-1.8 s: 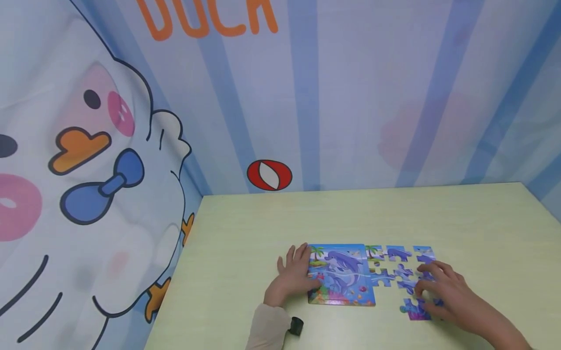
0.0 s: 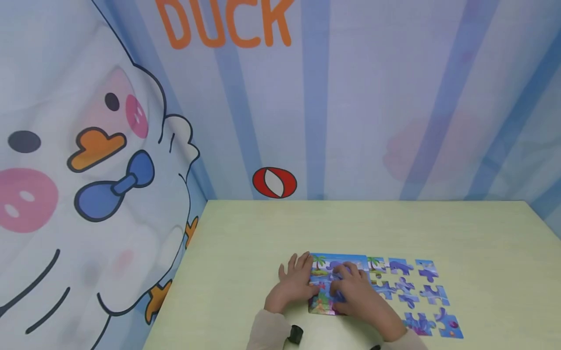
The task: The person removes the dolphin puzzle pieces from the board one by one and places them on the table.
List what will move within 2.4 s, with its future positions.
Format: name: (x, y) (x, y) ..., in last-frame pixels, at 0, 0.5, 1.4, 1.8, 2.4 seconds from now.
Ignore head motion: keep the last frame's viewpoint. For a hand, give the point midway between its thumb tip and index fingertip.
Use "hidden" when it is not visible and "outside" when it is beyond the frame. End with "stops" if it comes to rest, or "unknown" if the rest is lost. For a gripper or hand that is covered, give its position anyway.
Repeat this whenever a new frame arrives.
green and orange corner puzzle piece: (325, 301) (325, 301) (328, 293) (339, 294) (359, 295)
right hand: (329, 292) (327, 288) (333, 288) (341, 289) (361, 292)

